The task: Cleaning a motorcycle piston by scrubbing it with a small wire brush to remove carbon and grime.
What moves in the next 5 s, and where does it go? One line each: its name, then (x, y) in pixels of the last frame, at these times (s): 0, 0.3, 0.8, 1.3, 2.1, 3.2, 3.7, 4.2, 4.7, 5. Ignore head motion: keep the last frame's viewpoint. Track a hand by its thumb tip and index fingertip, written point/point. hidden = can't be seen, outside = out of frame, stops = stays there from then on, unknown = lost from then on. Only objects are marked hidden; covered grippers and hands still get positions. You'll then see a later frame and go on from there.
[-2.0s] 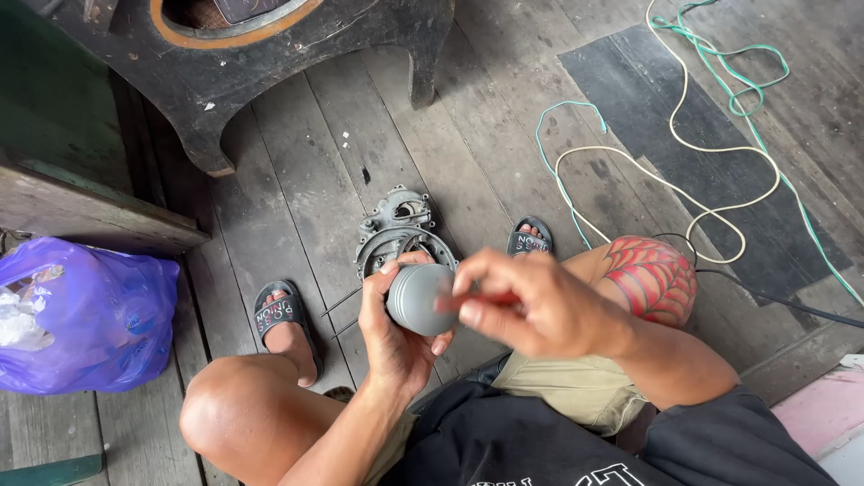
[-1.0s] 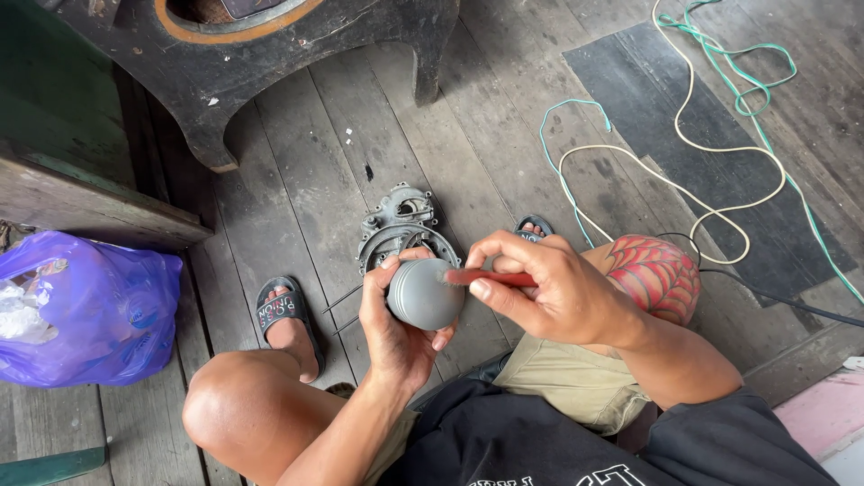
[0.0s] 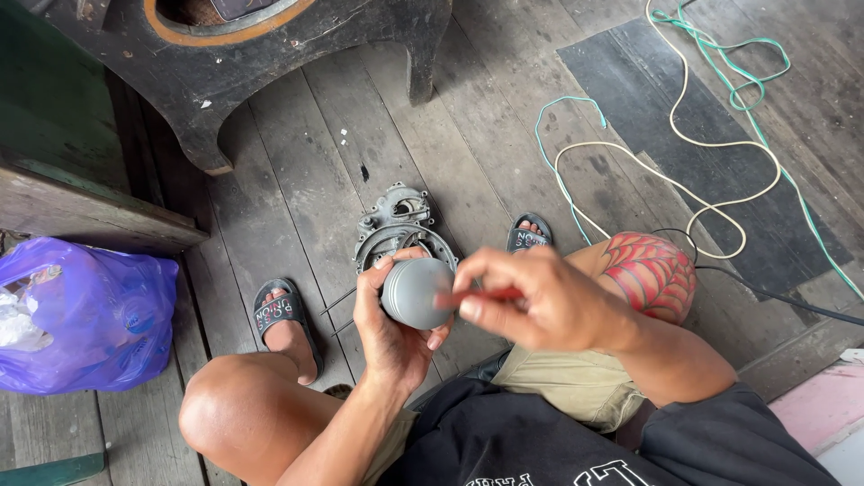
small red-handled wire brush: (478, 296) (485, 272) (484, 278) (486, 284) (479, 295) (486, 277) (483, 288) (478, 307) (476, 312) (480, 291)
right hand: (468, 310)/(458, 301) (475, 283)/(465, 275) (474, 289)/(465, 281) (472, 298)/(463, 284) (465, 308)/(454, 296) (473, 288)/(461, 274) (475, 295)/(461, 283) (465, 318)/(456, 306) (458, 324)/(450, 312) (468, 298)/(457, 288)

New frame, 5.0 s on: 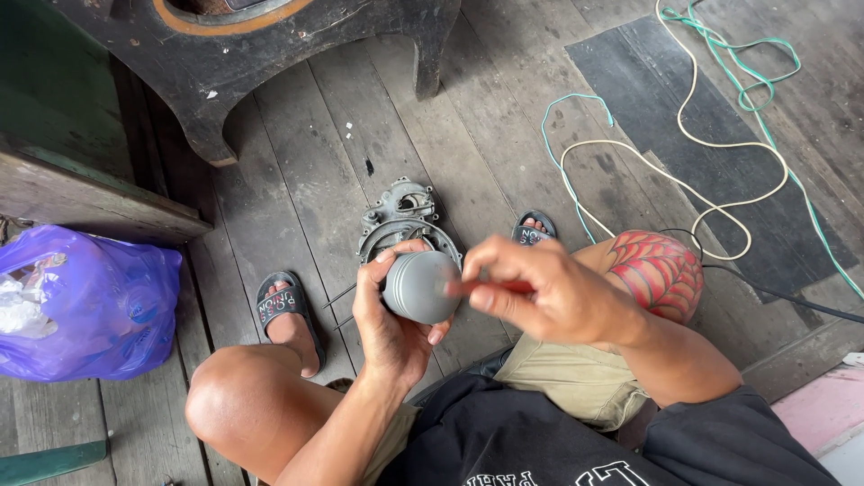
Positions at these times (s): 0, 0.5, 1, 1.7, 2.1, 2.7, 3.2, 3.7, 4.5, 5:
small red-handled wire brush: (486, 288) (485, 291) (478, 301) (479, 279) (481, 285) (493, 262) (488, 263) (490, 264) (482, 268) (482, 284)
left hand: (381, 253)/(417, 248) (380, 251)/(417, 248) (377, 250)/(413, 244) (379, 251)/(415, 246) (377, 251)/(412, 246) (383, 247)/(418, 242) (402, 257)/(429, 246) (430, 271)/(429, 257) (384, 246)/(420, 242) (393, 249)/(425, 247)
right hand: (474, 294)/(463, 284) (473, 300)/(465, 289) (468, 307)/(452, 291) (477, 291)/(464, 276) (477, 297)/(463, 285) (489, 271)/(473, 257) (483, 266)/(469, 255) (480, 266)/(465, 255) (476, 280)/(463, 263) (477, 295)/(464, 279)

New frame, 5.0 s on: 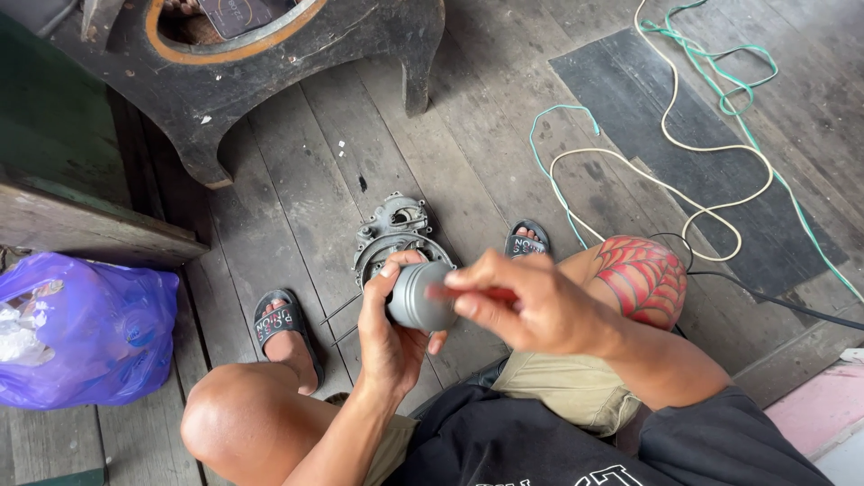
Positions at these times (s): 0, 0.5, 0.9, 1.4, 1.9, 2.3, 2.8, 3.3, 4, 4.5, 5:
small red-handled wire brush: (470, 293) (467, 284) (455, 321) (455, 318) (465, 284) (458, 322) (460, 306) (467, 284) (475, 279) (471, 295) (472, 304)
right hand: (465, 304)/(452, 289) (461, 296)/(448, 281) (449, 324)/(440, 315) (451, 320)/(438, 308) (462, 293)/(451, 279) (454, 324)/(440, 313) (457, 314)/(444, 301) (461, 292)/(450, 280) (470, 295)/(468, 278) (470, 308)/(463, 289) (468, 317)/(465, 298)

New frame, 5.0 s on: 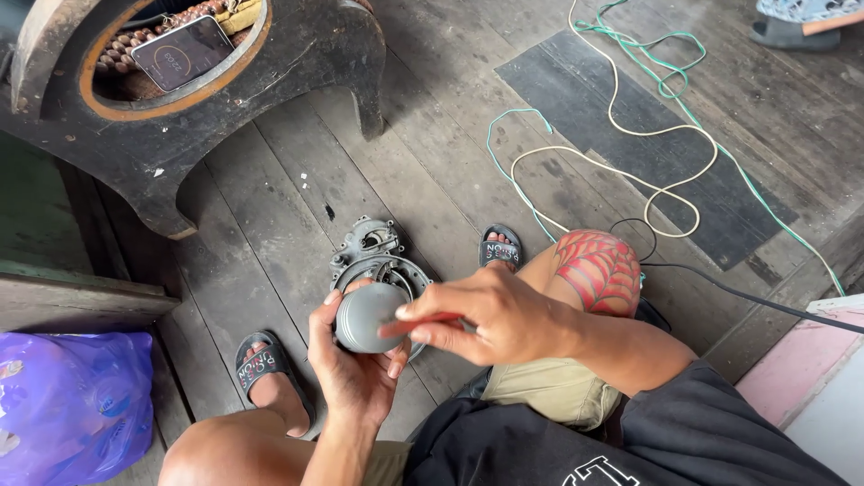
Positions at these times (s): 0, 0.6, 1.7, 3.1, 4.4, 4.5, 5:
grey metal piston: (371, 317) (372, 316) (387, 330) (381, 336) (417, 353) (394, 355) (375, 310)
small red-handled wire brush: (420, 323) (423, 298) (427, 300) (437, 317) (432, 298) (431, 299) (431, 314)
left hand: (328, 301)/(365, 281) (326, 298)/(365, 280) (347, 304)/(376, 293) (421, 335)/(371, 330) (459, 358)/(436, 374) (437, 369)/(391, 370) (381, 320)/(346, 294)
right hand: (419, 336)/(411, 318) (420, 311)/(415, 294) (420, 318)/(405, 295) (433, 311)/(385, 285) (433, 307)/(403, 307) (431, 305)/(390, 298) (419, 326)/(388, 255)

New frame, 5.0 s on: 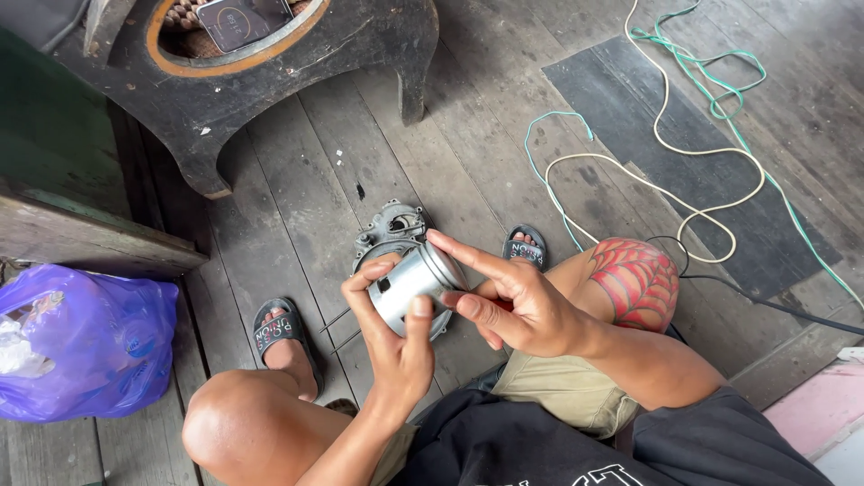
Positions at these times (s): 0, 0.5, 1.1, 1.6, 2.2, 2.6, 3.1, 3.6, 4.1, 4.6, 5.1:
grey metal piston: (416, 288) (406, 293) (432, 308) (417, 298) (414, 298) (437, 310) (484, 274) (482, 293) (484, 292) (476, 285) (465, 295)
small red-handled wire brush: (473, 300) (470, 315) (489, 282) (468, 280) (462, 291) (477, 304) (536, 262) (532, 279) (528, 279) (512, 273) (506, 287)
left hand: (419, 298)/(387, 268) (397, 311)/(374, 272) (471, 310)/(447, 323) (375, 274)/(407, 261) (373, 270)/(405, 261) (402, 280)/(429, 268) (459, 375)/(440, 310) (458, 348)/(425, 277) (453, 274)/(420, 200) (529, 373)/(481, 251) (477, 335)/(458, 258)
right hand: (460, 310)/(436, 235) (459, 330)/(428, 245) (477, 290)/(451, 263) (462, 285)/(461, 273) (452, 296)/(445, 286) (441, 363)/(430, 279) (522, 292)/(493, 239) (491, 330)/(489, 255) (495, 329)/(491, 257) (487, 320)/(482, 251) (470, 339)/(464, 259)

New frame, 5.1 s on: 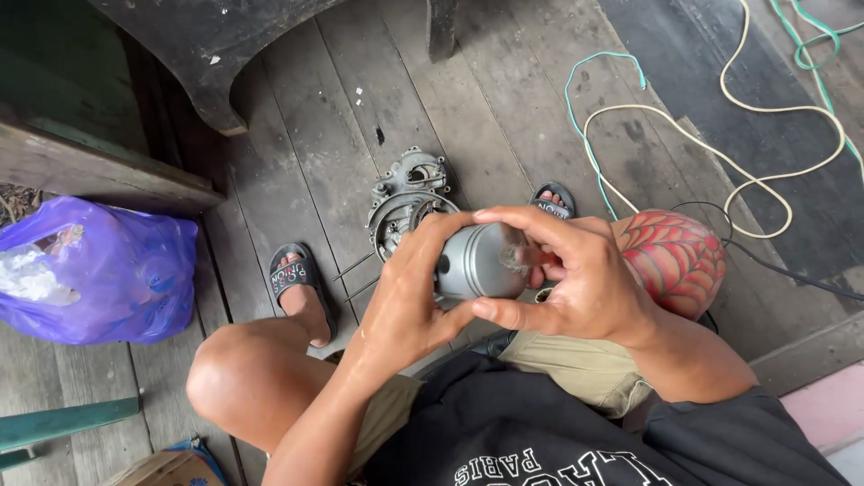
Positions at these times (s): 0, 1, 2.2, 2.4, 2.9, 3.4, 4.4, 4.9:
grey metal piston: (479, 262) (455, 266) (450, 258) (458, 261) (437, 258) (443, 261) (449, 255) (452, 263)
small red-handled wire brush: (527, 257) (515, 262) (498, 272) (498, 275) (520, 253) (513, 256) (495, 273) (503, 269)
left hand: (489, 305)/(475, 220) (498, 303)/(464, 231) (484, 290)/(437, 217) (486, 290)/(439, 223) (478, 284)/(429, 213) (487, 288)/(453, 224) (479, 277)/(425, 214) (481, 288)/(446, 224)
right hand: (481, 310)/(482, 222) (496, 271)/(497, 257) (475, 279)/(480, 270) (475, 282)/(480, 273) (493, 262)/(498, 251) (480, 265)/(483, 253) (474, 283)/(480, 272) (481, 289)/(492, 271)

